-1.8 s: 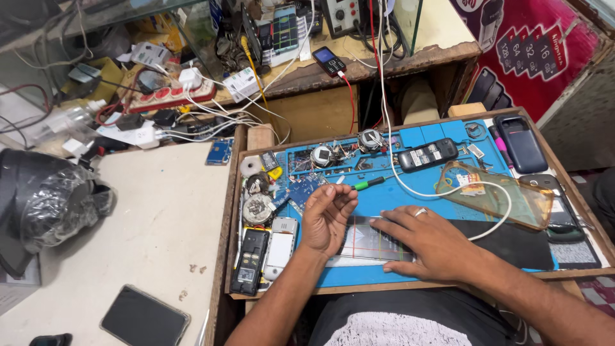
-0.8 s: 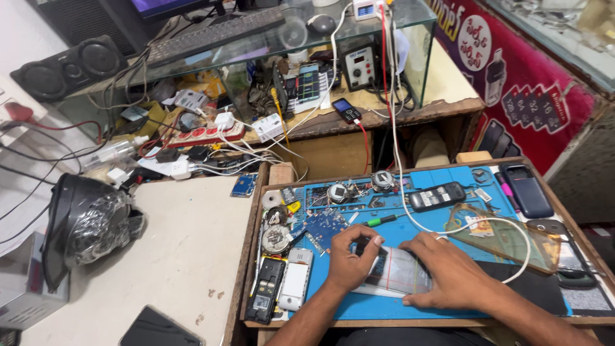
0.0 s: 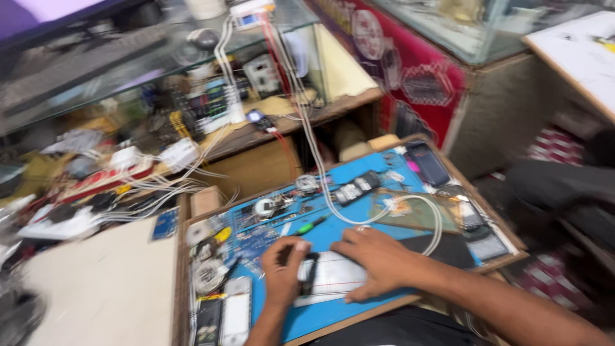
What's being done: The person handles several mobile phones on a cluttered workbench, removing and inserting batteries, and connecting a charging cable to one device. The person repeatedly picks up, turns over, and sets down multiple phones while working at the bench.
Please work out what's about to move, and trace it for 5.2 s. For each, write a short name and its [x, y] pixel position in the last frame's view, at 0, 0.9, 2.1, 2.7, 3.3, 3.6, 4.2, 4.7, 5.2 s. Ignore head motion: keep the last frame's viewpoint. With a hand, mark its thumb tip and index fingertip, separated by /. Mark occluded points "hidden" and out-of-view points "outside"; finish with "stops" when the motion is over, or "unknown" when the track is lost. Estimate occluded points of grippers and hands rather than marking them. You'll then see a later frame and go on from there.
smartphone with green-blue screen: [335, 275] [327, 267] [345, 263] stops
black keypad phone body: [357, 188] [357, 188] [357, 188] [357, 188] [349, 178] [325, 240] [329, 231] [333, 235] [326, 229]
left hand: [302, 245]/[304, 247] [315, 261]/[313, 249] [338, 288]/[328, 243] [335, 292]/[321, 228] [330, 277]/[311, 227] [322, 260]/[308, 228] [327, 267]/[310, 224] [334, 275]/[319, 229] [333, 266]/[306, 218]
right hand: [351, 303]/[333, 247] [366, 292]/[338, 236] [404, 185]/[403, 170] [387, 186]/[384, 167] [359, 194]/[343, 169] [342, 254]/[316, 222] [352, 229]/[344, 198] [353, 233]/[344, 202] [345, 247]/[341, 195]

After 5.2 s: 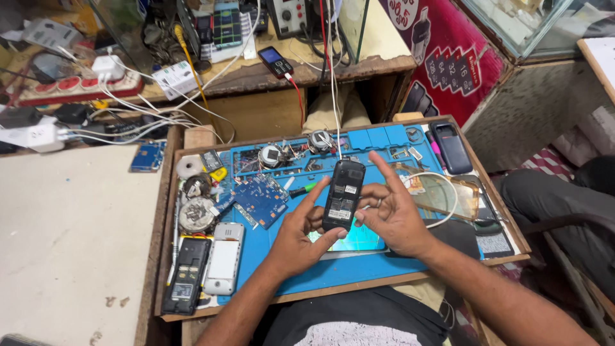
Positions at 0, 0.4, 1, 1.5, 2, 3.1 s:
black keypad phone body: [343, 196] [344, 195] [327, 198] [321, 205] [323, 208] [322, 201]
black phone front cover with keypad: hidden hidden [323, 200] [319, 207] [320, 210] [355, 170]
left hand: [344, 235]/[324, 179] [335, 221]/[326, 177] [338, 217]/[325, 178] [335, 219]/[295, 172] [346, 232]/[297, 173] [331, 219]/[324, 183]
right hand: [360, 218]/[367, 163] [352, 222]/[353, 181] [349, 230]/[338, 201] [352, 233]/[337, 208] [352, 234]/[340, 206] [376, 191]/[374, 180]

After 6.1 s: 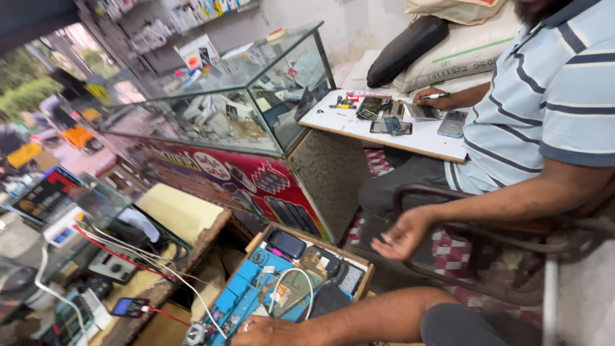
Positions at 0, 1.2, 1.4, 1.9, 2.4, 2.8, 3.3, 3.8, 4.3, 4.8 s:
black keypad phone body: hidden [235, 330] outside outside outside outside outside outside outside outside
black phone front cover with keypad: hidden hidden hidden [244, 341] [236, 313] outside [236, 342] outside outside outside
right hand: outside outside outside outside/[243, 329] [251, 312]/[249, 304] outside [256, 343]/[251, 338] outside outside outside

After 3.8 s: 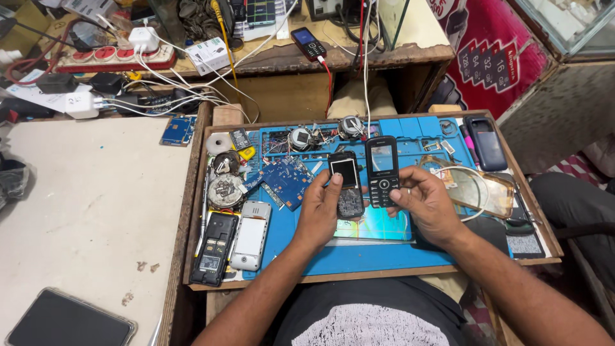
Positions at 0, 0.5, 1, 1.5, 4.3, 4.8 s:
black keypad phone body: [346, 185] [354, 182] [359, 187] [367, 195] hidden hidden
black phone front cover with keypad: [382, 172] [359, 184] [360, 187] [370, 196] hidden hidden
left hand: [337, 174]/[352, 175] [349, 183]/[357, 170] [359, 191]/[360, 174] [368, 201]/[367, 177] unknown
right hand: [396, 194]/[392, 183] [375, 212]/[377, 169] [368, 229]/[374, 168] [368, 231]/[390, 159] [371, 193]/[369, 165] [372, 186]/[369, 157]

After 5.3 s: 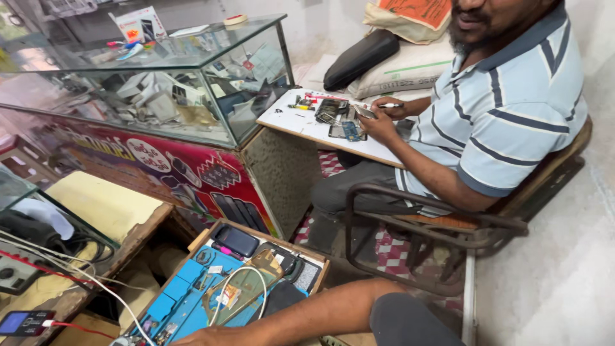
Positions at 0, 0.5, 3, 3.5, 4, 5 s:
right hand: outside outside outside outside outside [214, 345]/[194, 339]

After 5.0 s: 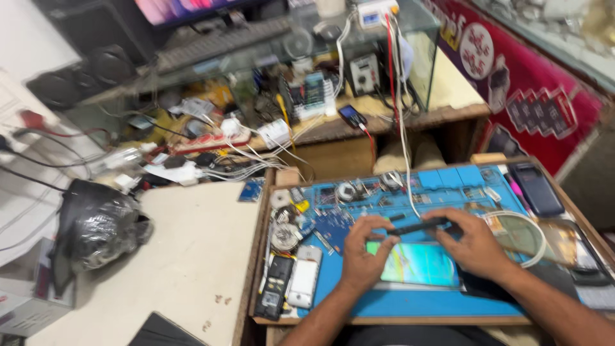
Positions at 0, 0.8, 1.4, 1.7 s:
black keypad phone body: [418, 228] [425, 232] [427, 235] [426, 239]
black phone front cover with keypad: [418, 227] [425, 231] [427, 234] [426, 237]
right hand: [434, 235]/[426, 216] [438, 240]/[436, 220] [435, 247]/[426, 224] [435, 249]/[425, 230]

